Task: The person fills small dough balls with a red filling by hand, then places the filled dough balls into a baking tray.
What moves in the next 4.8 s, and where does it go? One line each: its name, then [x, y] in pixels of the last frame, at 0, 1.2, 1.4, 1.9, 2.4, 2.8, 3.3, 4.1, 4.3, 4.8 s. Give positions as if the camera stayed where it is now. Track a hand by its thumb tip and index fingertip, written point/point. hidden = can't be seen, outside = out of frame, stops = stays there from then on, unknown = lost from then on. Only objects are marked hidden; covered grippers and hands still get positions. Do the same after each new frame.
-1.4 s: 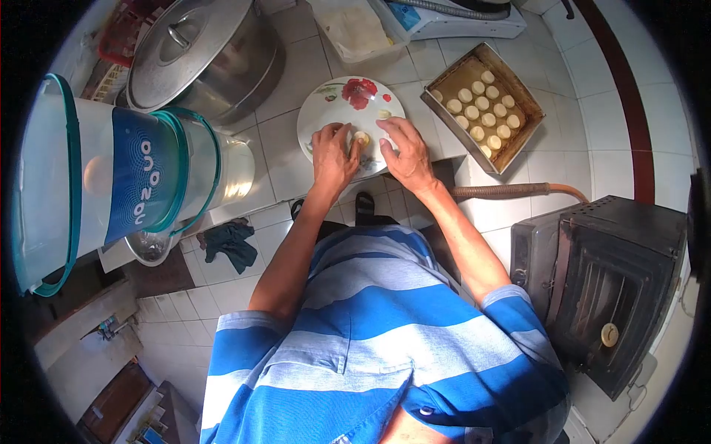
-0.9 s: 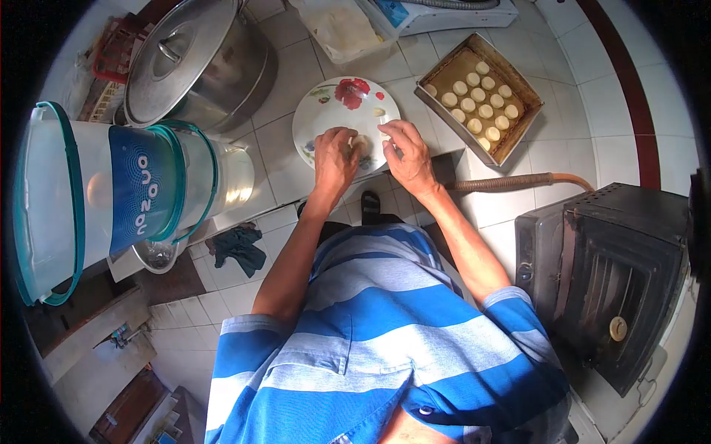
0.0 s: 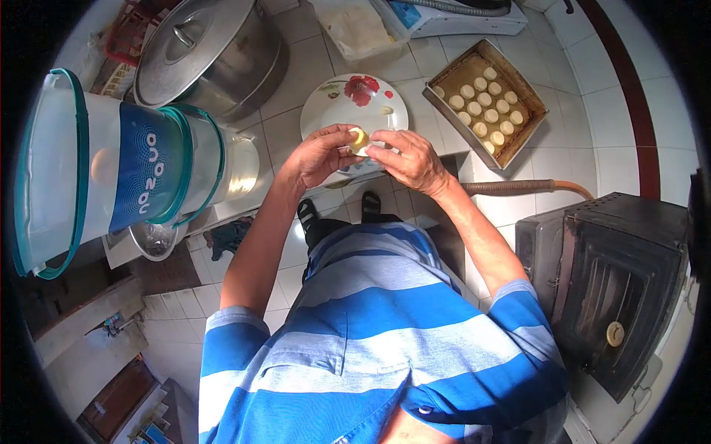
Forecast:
small pale dough piece with filling: [357, 139] [365, 145] [366, 143] [366, 144] [369, 143] [368, 146] [373, 142] [377, 144] [375, 144] [381, 147]
left hand: [353, 131]/[361, 133] [350, 140]/[359, 136] [353, 139]/[362, 133] [357, 140]/[364, 135] [358, 142]/[362, 136] [355, 141]/[362, 135] [365, 139]/[373, 135] [365, 141]/[374, 134] [368, 141]/[372, 133] [369, 143]/[377, 138]
right hand: [380, 159]/[372, 149] [377, 158]/[373, 135] [369, 158]/[369, 137] [371, 146]/[374, 138] [375, 143]/[376, 137] [375, 150]/[375, 136] [377, 149]/[380, 135] [378, 146]/[379, 136] [377, 147]/[378, 136] [381, 142]/[379, 136]

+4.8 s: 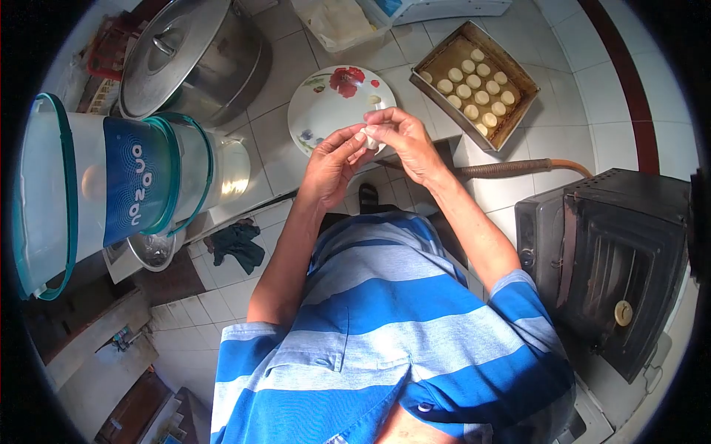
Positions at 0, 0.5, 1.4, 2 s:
left hand: [356, 134]/[365, 127] [353, 138]/[362, 127] [351, 145]/[360, 131] [364, 149]/[361, 130]
right hand: [369, 132]/[367, 126] [371, 138]/[371, 119] [378, 146]/[374, 109] [374, 144]/[363, 114]

